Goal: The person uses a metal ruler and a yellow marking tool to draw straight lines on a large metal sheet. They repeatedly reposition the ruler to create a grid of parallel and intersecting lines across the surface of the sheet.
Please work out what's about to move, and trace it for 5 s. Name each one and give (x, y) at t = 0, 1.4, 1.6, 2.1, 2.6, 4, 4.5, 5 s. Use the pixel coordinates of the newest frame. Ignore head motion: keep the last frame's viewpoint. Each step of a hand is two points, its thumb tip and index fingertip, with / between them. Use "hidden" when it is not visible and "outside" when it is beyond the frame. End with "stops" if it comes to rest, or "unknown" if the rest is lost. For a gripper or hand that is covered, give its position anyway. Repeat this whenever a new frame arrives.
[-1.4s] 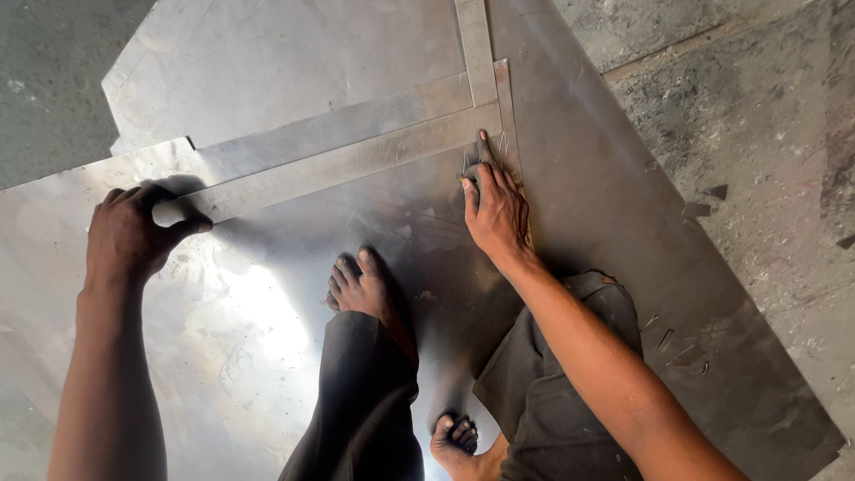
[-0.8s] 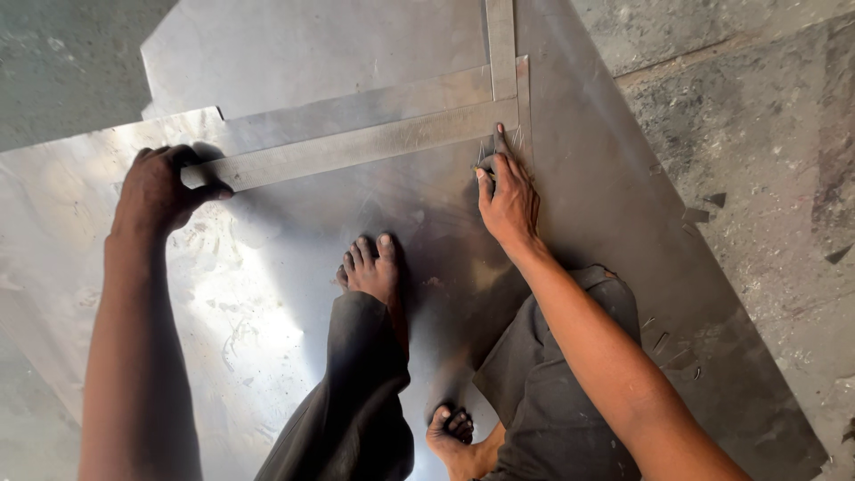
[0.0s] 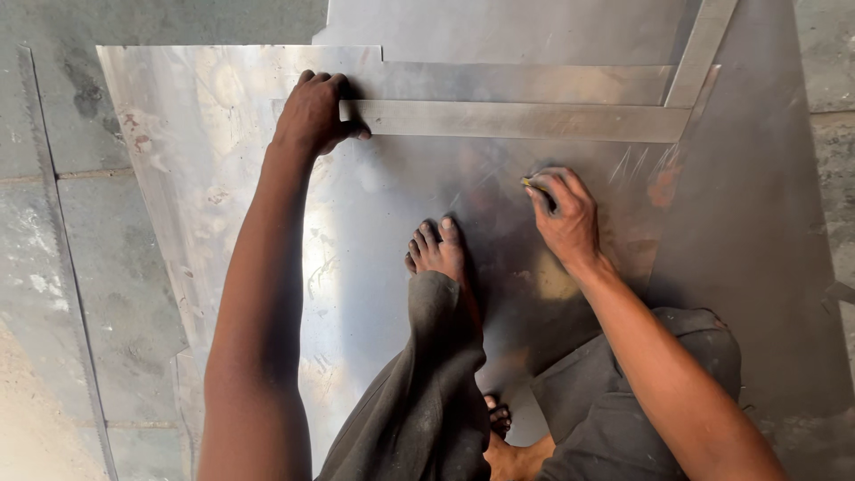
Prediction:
L-shaped steel ruler: (501, 120) (501, 128) (499, 128) (495, 129) (479, 128) stops
yellow marking tool: (533, 184) (523, 160) (526, 161) (558, 167) (590, 172) hidden (568, 198) (513, 152)
left hand: (367, 140)/(349, 97) (362, 146)/(355, 110) (362, 147)/(356, 113) (360, 147)/(353, 119) (355, 141)/(345, 115) (359, 142)/(346, 123) (358, 138)/(355, 108) (363, 136)/(356, 103)
right hand: (529, 188)/(533, 179) (518, 170)/(522, 156) (521, 169)/(527, 154) (540, 169)/(542, 159) (590, 174)/(591, 170) (591, 184)/(597, 173) (561, 201)/(565, 185) (509, 159)/(513, 146)

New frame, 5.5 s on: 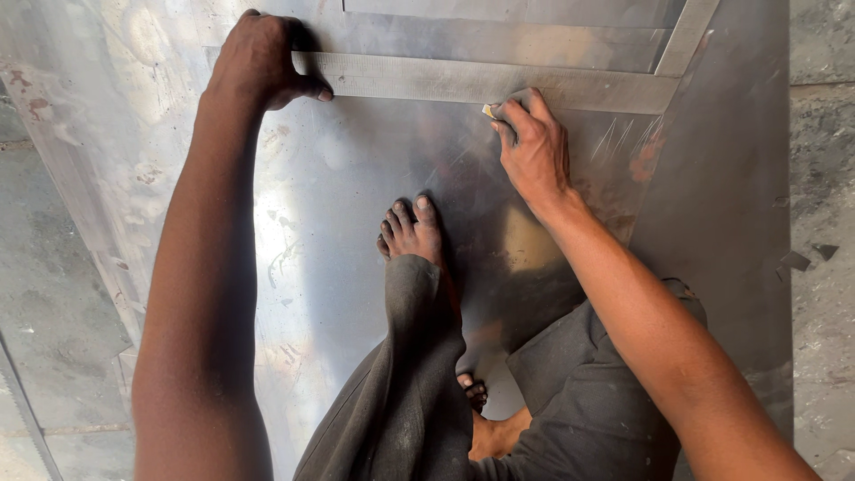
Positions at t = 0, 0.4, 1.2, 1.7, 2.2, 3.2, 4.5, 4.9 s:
yellow marking tool: (493, 112) (495, 114) (498, 117) (493, 111) (503, 128) (505, 144) (483, 110) hidden
right hand: (492, 124)/(498, 112) (493, 132)/(502, 123) (494, 126)/(498, 112) (496, 121)/(500, 113) (493, 142)/(498, 124) (500, 147)/(507, 131) (484, 124)/(489, 112) (474, 229)/(479, 218)

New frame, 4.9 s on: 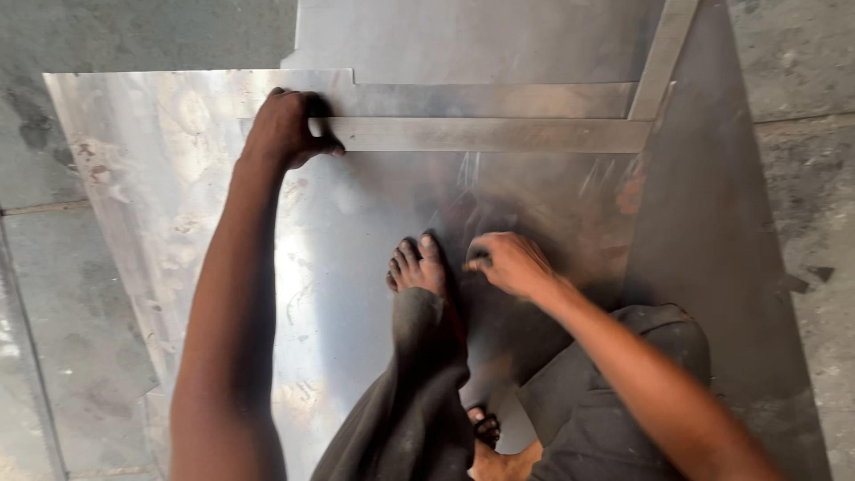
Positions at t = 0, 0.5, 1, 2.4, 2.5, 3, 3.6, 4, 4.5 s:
L-shaped steel ruler: (470, 135) (473, 132) (473, 130) (323, 150) (324, 145) (333, 143) stops
yellow marking tool: hidden hidden hidden (521, 195) (525, 202) (519, 193) (479, 167) stops
left hand: (338, 155)/(327, 126) (346, 155)/(334, 128) (348, 152)/(342, 115) (255, 175)/(246, 150) (259, 166)/(245, 134) (266, 166)/(253, 131) (264, 169)/(251, 135) (265, 162)/(258, 126) (265, 167)/(259, 133)
right hand: (474, 265)/(478, 254) (548, 241)/(557, 237) (538, 226)/(554, 211) (522, 199)/(525, 192) (518, 204)/(522, 193) (509, 194)/(515, 181) (473, 175)/(475, 162) (473, 229)/(482, 209) (468, 176)/(474, 163)

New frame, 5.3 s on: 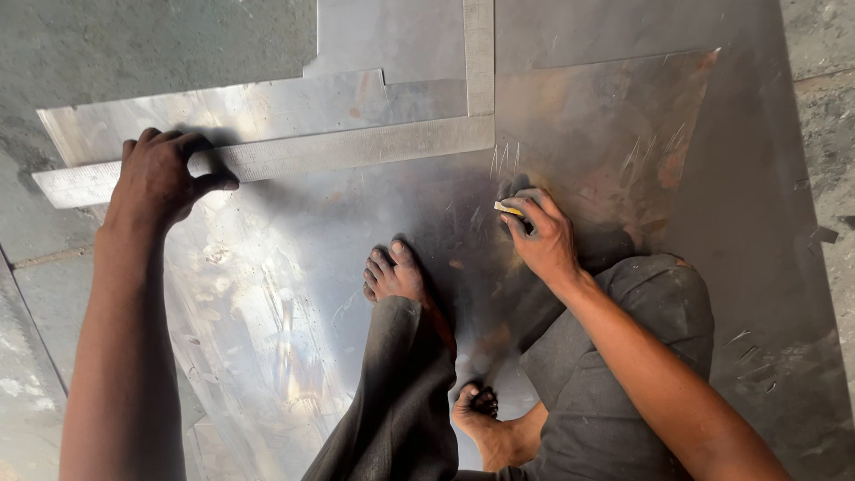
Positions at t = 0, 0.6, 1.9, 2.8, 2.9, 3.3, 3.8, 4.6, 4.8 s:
L-shaped steel ruler: (305, 154) (320, 149) (326, 142) (334, 138) stops
yellow marking tool: (509, 208) (473, 191) (358, 170) (380, 239) (370, 191) (349, 164) (366, 181) (370, 247) (356, 177)
left hand: (237, 188)/(220, 158) (248, 178)/(227, 147) (250, 174)/(228, 144) (257, 165)/(238, 133) (259, 170)/(231, 138) (255, 169)/(230, 139) (257, 172)/(231, 139) stops
right hand: (504, 216)/(506, 198) (464, 194)/(465, 178) (357, 179)/(354, 163) (373, 235)/(376, 217) (364, 203)/(368, 189) (354, 173)/(355, 160) (359, 188)/(363, 170) (365, 248)/(368, 234) (351, 191)/(354, 175)

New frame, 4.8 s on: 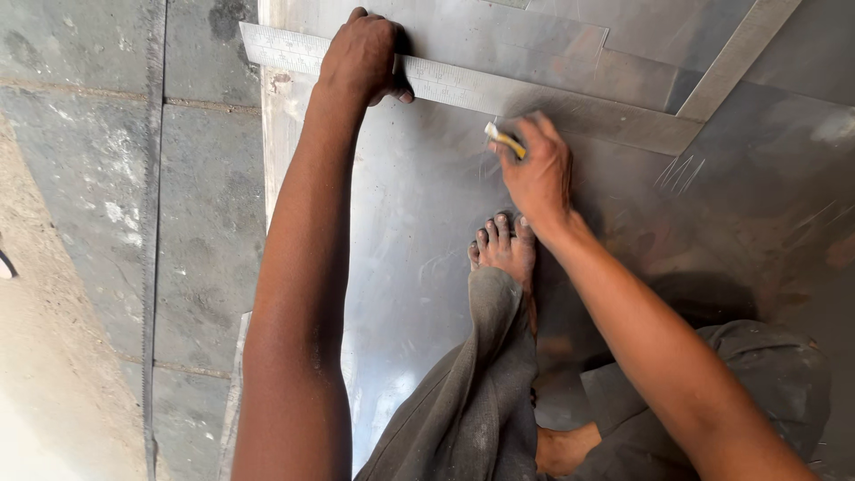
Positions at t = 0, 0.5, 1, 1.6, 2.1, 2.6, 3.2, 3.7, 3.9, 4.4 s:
L-shaped steel ruler: (494, 95) (493, 93) (493, 94) (488, 94) (466, 106) (522, 226) (643, 331) (591, 314) (578, 300) (575, 295)
yellow marking tool: (505, 139) (490, 120) (499, 136) (668, 212) (805, 275) (719, 227) (816, 402) (746, 349) (756, 376) (727, 407)
left hand: (406, 104)/(398, 56) (409, 101)/(401, 57) (405, 104)/(399, 58) (406, 100)/(401, 64) (393, 109)/(392, 67) (424, 232)/(409, 221) (561, 319)/(547, 292) (521, 304)/(512, 280) (526, 306)/(522, 277) (521, 306)/(515, 281)
right hand: (494, 150)/(504, 136) (494, 132)/(503, 121) (490, 143)/(501, 130) (464, 217)/(470, 198) (808, 271)/(832, 262) (697, 234)/(723, 201) (784, 396)/(832, 380) (724, 347)/(752, 334) (752, 380)/(763, 369) (719, 400)/(731, 397)

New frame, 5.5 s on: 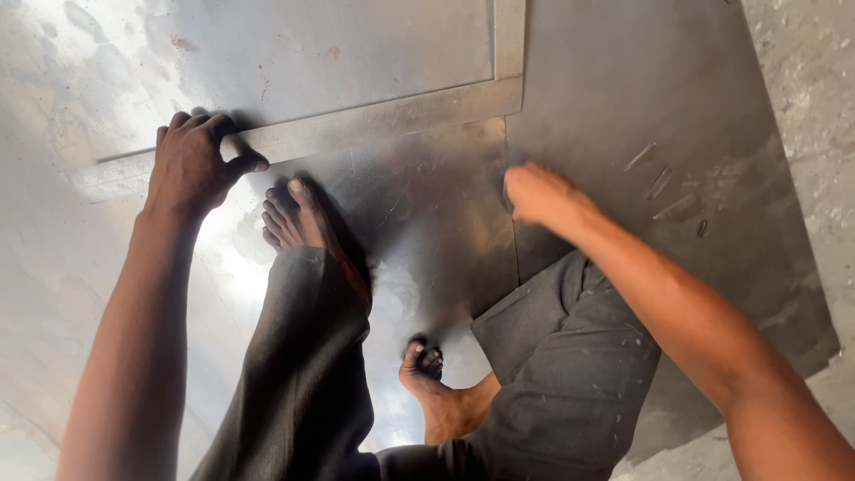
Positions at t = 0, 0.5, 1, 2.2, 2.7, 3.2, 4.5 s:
L-shaped steel ruler: (337, 130) (337, 130) (336, 128) (314, 150) (318, 139) (318, 136) (324, 139)
yellow marking tool: hidden (509, 129) hidden (448, 178) (394, 173) (336, 167) (360, 202)
left hand: (265, 165)/(253, 134) (269, 169)/(246, 142) (268, 169)/(242, 133) (145, 210)/(136, 173) (150, 201)/(131, 174) (165, 196)/(143, 165) (163, 198)/(145, 181)
right hand: (521, 214)/(524, 199) (497, 133)/(504, 122) (469, 197)/(472, 191) (449, 178)/(456, 177) (364, 179)/(366, 173) (338, 174)/(331, 158) (355, 215)/(356, 200)

